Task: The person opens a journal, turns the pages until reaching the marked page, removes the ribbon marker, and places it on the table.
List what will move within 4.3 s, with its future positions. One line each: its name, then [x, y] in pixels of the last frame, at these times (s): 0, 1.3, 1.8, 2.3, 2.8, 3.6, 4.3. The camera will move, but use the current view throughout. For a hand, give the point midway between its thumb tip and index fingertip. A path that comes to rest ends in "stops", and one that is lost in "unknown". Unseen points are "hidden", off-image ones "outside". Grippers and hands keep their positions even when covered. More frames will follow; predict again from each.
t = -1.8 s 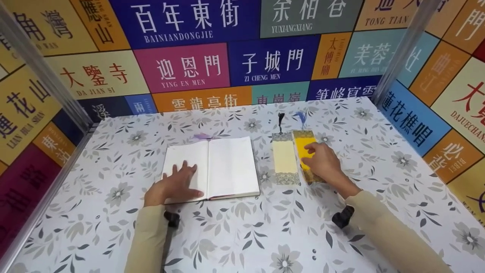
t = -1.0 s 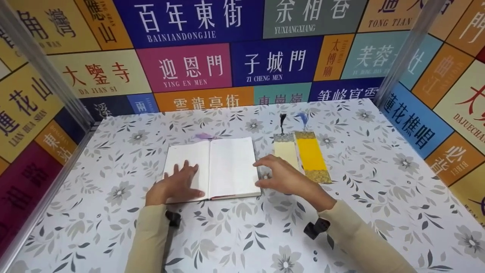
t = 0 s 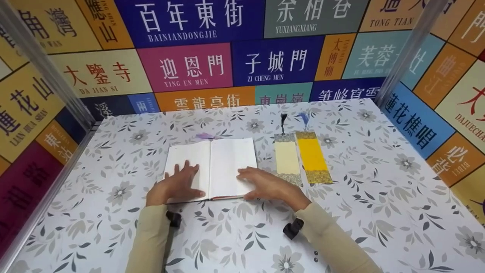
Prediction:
right hand: [246, 185] [257, 153] [253, 158] [243, 152] [221, 174] [220, 186] [222, 185]

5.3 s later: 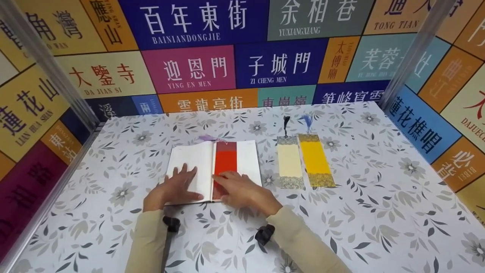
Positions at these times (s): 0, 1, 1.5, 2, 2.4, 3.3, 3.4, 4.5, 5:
red bookmark with pink tassel: [226, 170] [222, 173] [215, 172] [212, 169] [213, 155] [204, 153] [205, 149] [259, 110] [296, 111]
right hand: [221, 181] [234, 180] [233, 181] [230, 170] [229, 164] [225, 160] [225, 157] [279, 120] [316, 118]

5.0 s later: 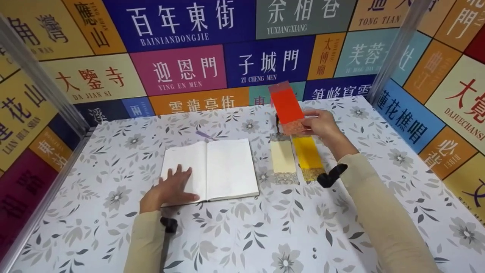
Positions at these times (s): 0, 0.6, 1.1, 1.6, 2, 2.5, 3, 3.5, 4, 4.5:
red bookmark with pink tassel: [287, 108] [322, 114] [329, 128] [334, 146] [332, 149] stops
right hand: [306, 114] [338, 118] [348, 133] [353, 151] [350, 155] [347, 158] [325, 150] [287, 159] [253, 166] [237, 179]

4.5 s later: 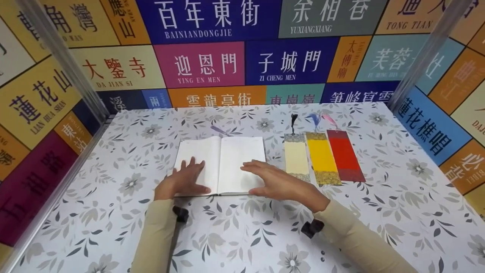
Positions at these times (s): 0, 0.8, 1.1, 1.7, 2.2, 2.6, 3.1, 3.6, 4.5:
right hand: [251, 176] [248, 181] [252, 177] [264, 151] [258, 146] [259, 141] [237, 155] [223, 178] unknown

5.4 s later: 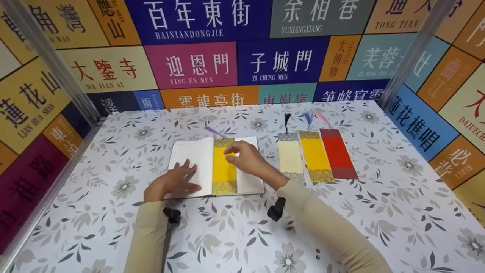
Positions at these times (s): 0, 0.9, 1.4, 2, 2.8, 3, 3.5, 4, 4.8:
yellow bookmark with purple tassel: [224, 166] [224, 166] [224, 166] [224, 166] [224, 165] [223, 165] [229, 149] [246, 127] [300, 109]
right hand: [230, 153] [234, 148] [234, 153] [232, 158] [235, 154] [234, 154] [241, 141] [256, 122] [316, 105]

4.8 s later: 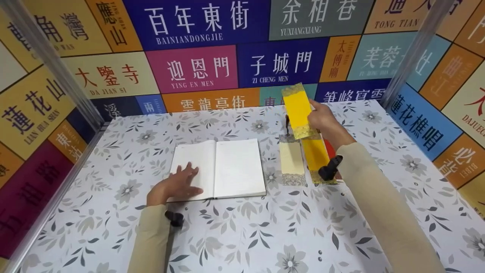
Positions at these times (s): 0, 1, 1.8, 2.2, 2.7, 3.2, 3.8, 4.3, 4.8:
yellow bookmark with purple tassel: [299, 111] [345, 105] [358, 126] [358, 138] [367, 153] [367, 156] stops
right hand: [316, 106] [360, 109] [372, 130] [374, 141] [387, 155] [382, 159] [380, 165] [379, 166] [377, 161]

